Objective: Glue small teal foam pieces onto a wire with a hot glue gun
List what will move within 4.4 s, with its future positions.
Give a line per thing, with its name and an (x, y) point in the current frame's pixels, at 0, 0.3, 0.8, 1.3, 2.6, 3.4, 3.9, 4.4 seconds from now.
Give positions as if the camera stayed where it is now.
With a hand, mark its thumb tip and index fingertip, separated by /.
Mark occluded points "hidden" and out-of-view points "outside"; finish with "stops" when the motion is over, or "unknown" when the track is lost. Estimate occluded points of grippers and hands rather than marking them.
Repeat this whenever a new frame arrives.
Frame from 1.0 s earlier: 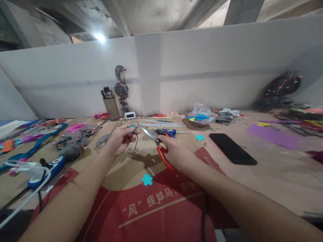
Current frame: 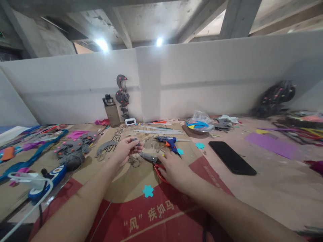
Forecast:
teal foam piece on gray wire: (134, 139) (136, 142) (142, 147) (142, 146) (149, 152) (136, 140) stops
left hand: (140, 140)/(139, 141) (142, 143)/(141, 144) (148, 148)/(147, 152) (148, 147)/(147, 150) (155, 155)/(153, 156) (142, 141)/(141, 144) stops
right hand: (161, 166)/(160, 160) (156, 163)/(156, 162) (161, 153)/(158, 153) (166, 149)/(161, 151) (163, 148)/(163, 150) (202, 143)/(210, 140) (218, 155)/(236, 160) (215, 153)/(233, 157)

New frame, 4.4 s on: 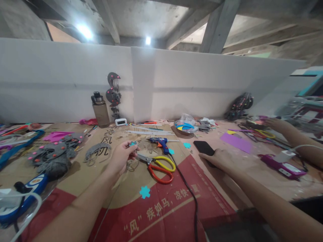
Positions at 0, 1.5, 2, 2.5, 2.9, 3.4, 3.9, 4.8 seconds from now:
teal foam piece on gray wire: (133, 144) (133, 144) (133, 144) (133, 144) (133, 144) (135, 144) (138, 145) (126, 139)
left hand: (139, 145)/(138, 147) (139, 145)/(138, 147) (139, 144)/(138, 148) (139, 145)/(137, 146) (138, 145)/(138, 146) (138, 144)/(138, 145) (141, 146)/(140, 147) (127, 138)/(126, 139)
right hand: (200, 152)/(214, 155) (214, 146)/(215, 153) (214, 147)/(216, 155) (200, 150)/(214, 153) (200, 151)/(213, 152) (147, 144)/(147, 138) (143, 152)/(141, 157) (151, 155)/(154, 159)

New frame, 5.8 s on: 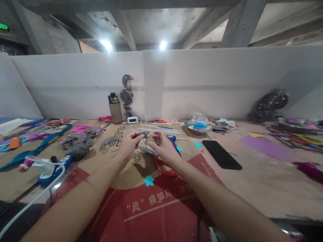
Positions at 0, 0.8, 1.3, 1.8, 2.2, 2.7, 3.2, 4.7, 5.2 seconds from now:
teal foam piece on gray wire: (145, 135) (140, 131) (140, 131) (141, 136) stops
blue hot glue gun: (171, 140) (171, 140) (167, 139) (168, 127) (161, 126) (157, 130) (156, 130) (156, 131) (151, 136)
right hand: (148, 142)/(153, 133) (163, 135)/(162, 135) (168, 144)/(173, 142) (168, 136)/(167, 131) (161, 134)/(160, 132) (156, 137)/(155, 132) (155, 138)/(153, 131) (156, 138)/(154, 129) (155, 142)/(152, 136)

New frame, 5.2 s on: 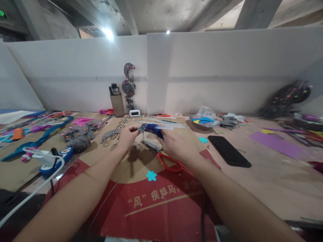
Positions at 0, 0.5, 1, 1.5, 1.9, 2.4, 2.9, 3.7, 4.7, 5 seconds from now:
teal foam piece on gray wire: (141, 129) (141, 128) (143, 129) (150, 129) (154, 132) (155, 137) (153, 137) (148, 133) stops
blue hot glue gun: (154, 129) (161, 123) (165, 128) (173, 130) stops
left hand: (141, 130)/(140, 131) (142, 129)/(139, 131) (145, 130)/(142, 129) (152, 132)/(148, 132) (152, 136)/(154, 132) (154, 139)/(156, 139) (152, 136)/(150, 137) (151, 136)/(149, 129) (152, 133)/(148, 132) (154, 135)/(152, 131)
right hand: (158, 136)/(155, 129) (161, 131)/(159, 123) (165, 132)/(166, 135) (153, 130)/(153, 128) (158, 134)/(158, 133) (158, 137)/(155, 138) (158, 136)/(156, 137) (158, 134)/(158, 135) (157, 133)/(157, 135) (159, 130)/(158, 135)

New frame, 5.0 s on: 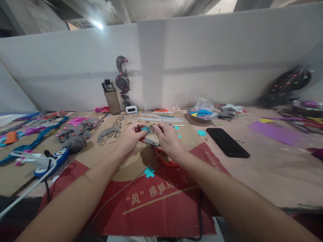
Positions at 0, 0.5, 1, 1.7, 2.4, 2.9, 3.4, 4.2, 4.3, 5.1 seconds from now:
left hand: (150, 131)/(148, 127) (152, 131)/(151, 130) (150, 130)/(148, 130) (153, 132)/(152, 132) (153, 133)/(153, 133) (149, 132)/(148, 132) (152, 135)/(153, 132) (154, 134)/(153, 132) (155, 135)/(153, 133) (150, 131)/(146, 130)
right hand: (154, 126)/(154, 131) (153, 126)/(154, 135) (154, 128)/(153, 131) (153, 127)/(153, 135) (153, 127)/(155, 137) (150, 131)/(151, 131) (153, 130)/(154, 131) stops

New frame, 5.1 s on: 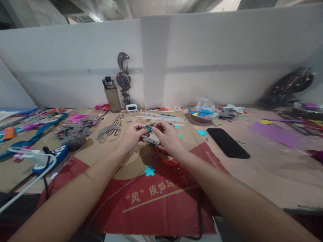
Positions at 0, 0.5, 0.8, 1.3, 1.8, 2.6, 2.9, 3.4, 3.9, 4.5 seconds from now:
teal foam piece on gray wire: (149, 128) (150, 128) (150, 128) (152, 128) (152, 130) (151, 131) (151, 132) (151, 132) (150, 132) (125, 112)
left hand: (150, 129)/(147, 129) (153, 129)/(148, 128) (153, 129)/(149, 127) (154, 131)/(152, 129) (152, 128)/(149, 127) (141, 124)/(141, 128) (140, 118)/(143, 126) (151, 130)/(152, 131) (150, 127)/(150, 131) (123, 110)/(123, 111)
right hand: (154, 127)/(154, 129) (153, 127)/(154, 130) (154, 127)/(154, 131) (153, 128)/(157, 134) (154, 127)/(157, 130) (154, 127)/(157, 131) (153, 127)/(156, 131) (152, 129)/(155, 131) (152, 129)/(155, 127) (148, 134)/(145, 138)

